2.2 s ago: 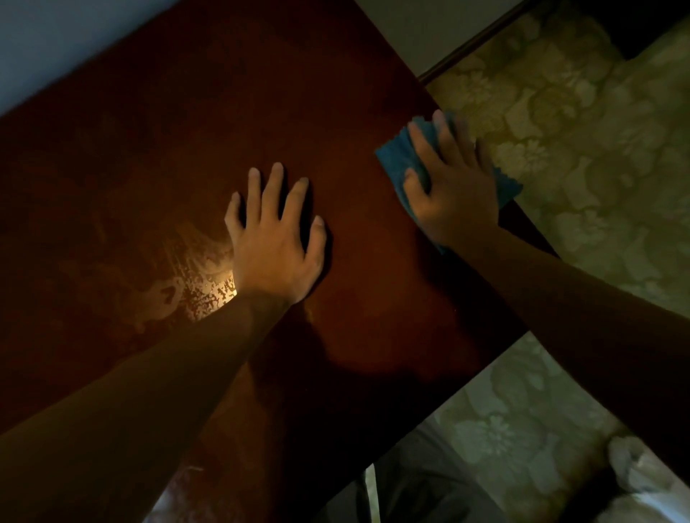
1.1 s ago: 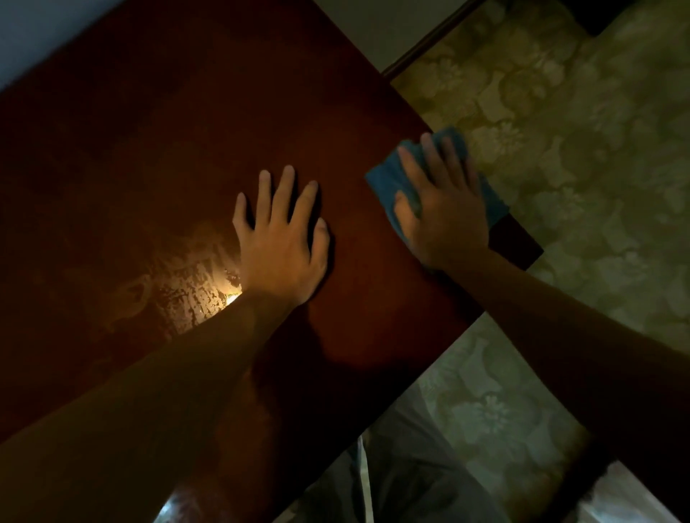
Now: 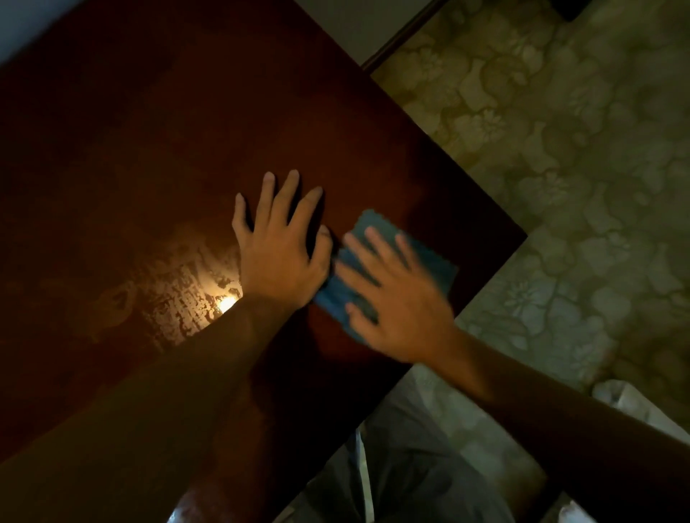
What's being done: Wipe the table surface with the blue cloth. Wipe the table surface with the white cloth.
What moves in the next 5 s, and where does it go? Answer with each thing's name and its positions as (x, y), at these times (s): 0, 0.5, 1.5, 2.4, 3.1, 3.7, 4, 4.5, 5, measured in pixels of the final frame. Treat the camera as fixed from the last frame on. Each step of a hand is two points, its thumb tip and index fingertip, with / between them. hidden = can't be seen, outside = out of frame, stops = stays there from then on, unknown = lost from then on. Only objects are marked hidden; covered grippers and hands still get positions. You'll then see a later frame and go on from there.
blue cloth: (382, 276) (465, 220) (404, 182) (213, 394) outside outside outside outside outside
left hand: (322, 225)/(314, 185) (327, 225)/(314, 185) (325, 223)/(312, 185) (85, 442)/(74, 413) outside outside outside outside outside
right hand: (349, 297)/(341, 255) (433, 212)/(450, 167) (367, 191)/(363, 144) (170, 449)/(144, 397) outside outside outside outside outside

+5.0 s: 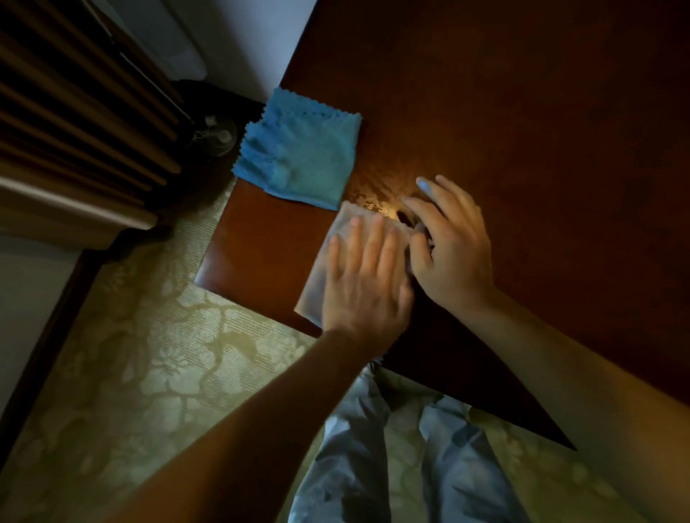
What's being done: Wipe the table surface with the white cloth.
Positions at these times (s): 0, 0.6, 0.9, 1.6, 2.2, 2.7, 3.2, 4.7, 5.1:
white cloth: (358, 272) (408, 274) (414, 246) (364, 287) (409, 154) (369, 282) (396, 209) (433, 19) (379, 53)
left hand: (407, 277)/(390, 227) (342, 214)/(326, 164) (319, 204)/(305, 161) (319, 205)/(305, 162) (319, 202)/(305, 161) (320, 204)/(305, 163) (319, 204)/(305, 163) (301, 92)/(274, 92) (303, 92)/(274, 91)
right hand: (420, 223)/(410, 198) (377, 279)/(385, 238) (368, 254)/(381, 203) (320, 299)/(332, 244) (366, 162)/(390, 114) (324, 297)/(337, 242) (355, 220)/(367, 173) (389, 34)/outside (331, 63)/(352, 24)

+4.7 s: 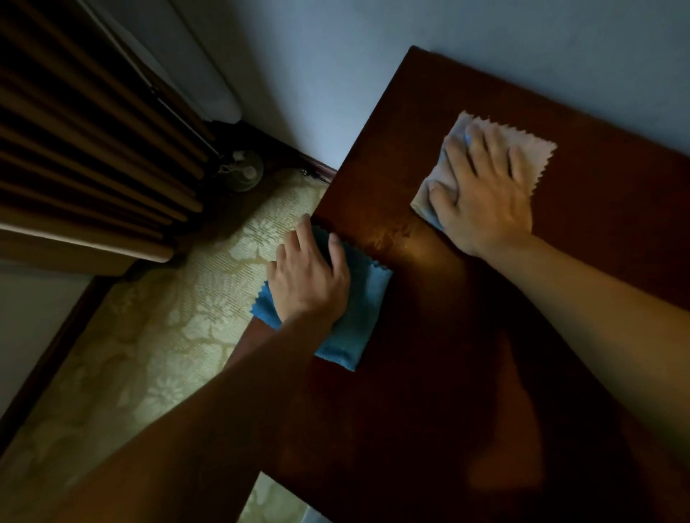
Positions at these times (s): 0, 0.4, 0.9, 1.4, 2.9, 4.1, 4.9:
white cloth: (485, 180) (423, 207) (425, 142) (377, 181) (426, 147) (512, 144) (506, 168)
right hand: (435, 183)/(457, 138) (370, 210)/(397, 163) (374, 146)/(397, 100) (328, 190)/(348, 144) (378, 154)/(397, 116) (465, 138)/(491, 100) (459, 168)/(480, 128)

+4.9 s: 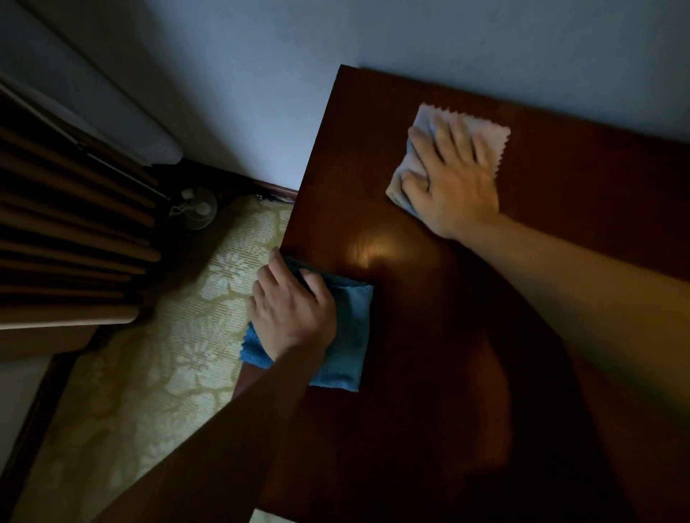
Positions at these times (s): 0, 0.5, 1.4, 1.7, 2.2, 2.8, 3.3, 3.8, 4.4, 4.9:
white cloth: (451, 165) (447, 271) (441, 325) (410, 439) (301, 449) (452, 452) (502, 319) (467, 460) (522, 291) (510, 321)
left hand: (304, 272)/(274, 255) (305, 273)/(275, 257) (304, 270)/(272, 249) (301, 268)/(269, 248) (301, 269)/(269, 245) (437, 283)/(424, 242) stops
right hand: (408, 173)/(418, 132) (402, 275)/(421, 230) (391, 333)/(413, 281) (356, 449)/(375, 386) (254, 472)/(271, 413) (407, 467)/(413, 403) (454, 327)/(469, 279) (424, 478)/(425, 413) (475, 297)/(490, 249) (463, 330)/(473, 279)

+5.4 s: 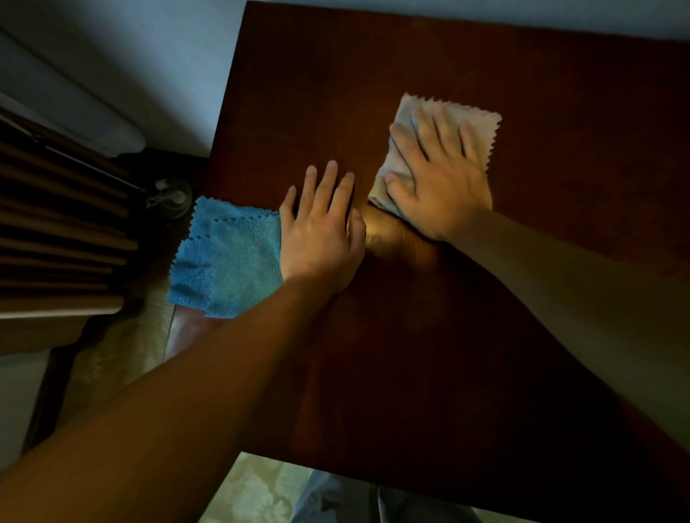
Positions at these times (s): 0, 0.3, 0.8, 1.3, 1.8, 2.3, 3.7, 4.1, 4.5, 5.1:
white cloth: (438, 161) (430, 213) (433, 146) (421, 180) (427, 117) (413, 73) (411, 104) (538, 124) (439, 129) (503, 149)
left hand: (354, 208)/(344, 174) (354, 208)/(343, 174) (355, 207)/(344, 174) (357, 210)/(345, 173) (357, 213)/(346, 176) (356, 211)/(344, 176) (368, 216)/(364, 178) stops
right hand: (390, 174)/(401, 124) (384, 220)/(392, 175) (387, 158)/(398, 111) (376, 194)/(384, 149) (386, 131)/(395, 90) (368, 80)/(385, 34) (369, 105)/(387, 63) (494, 109)/(530, 76) (392, 123)/(424, 87) (460, 144)/(489, 107)

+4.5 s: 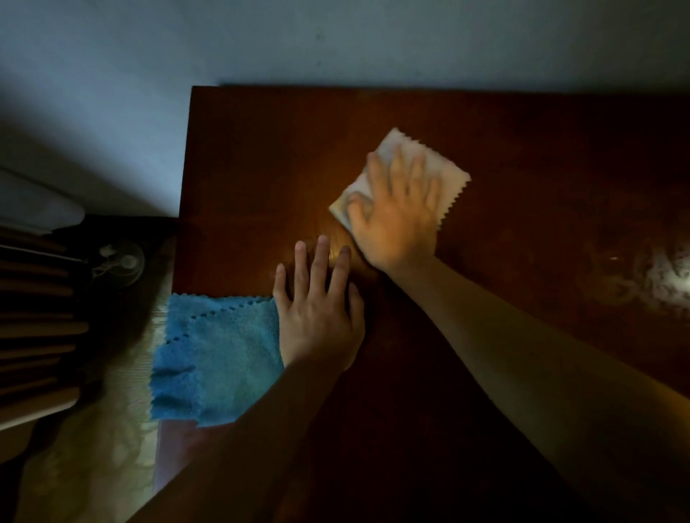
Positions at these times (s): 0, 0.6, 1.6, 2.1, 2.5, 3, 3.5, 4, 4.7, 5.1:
white cloth: (400, 194) (460, 206) (441, 300) (465, 268) (447, 350) (453, 282) (436, 406) (447, 339) (433, 469) (523, 461)
left hand: (351, 285)/(338, 251) (347, 285)/(334, 250) (348, 285)/(335, 249) (349, 285)/(335, 248) (350, 284)/(335, 248) (349, 285)/(335, 248) (358, 301)/(347, 270) (363, 356)/(349, 310) (375, 354)/(351, 311) (434, 359)/(420, 310)
right hand: (356, 195)/(379, 156) (422, 206)/(441, 169) (398, 312)/(404, 263) (423, 280)/(431, 234) (401, 363)/(405, 310) (412, 294)/(414, 247) (389, 424)/(397, 363) (403, 356)/(411, 302) (390, 496)/(394, 428) (474, 466)/(489, 408)

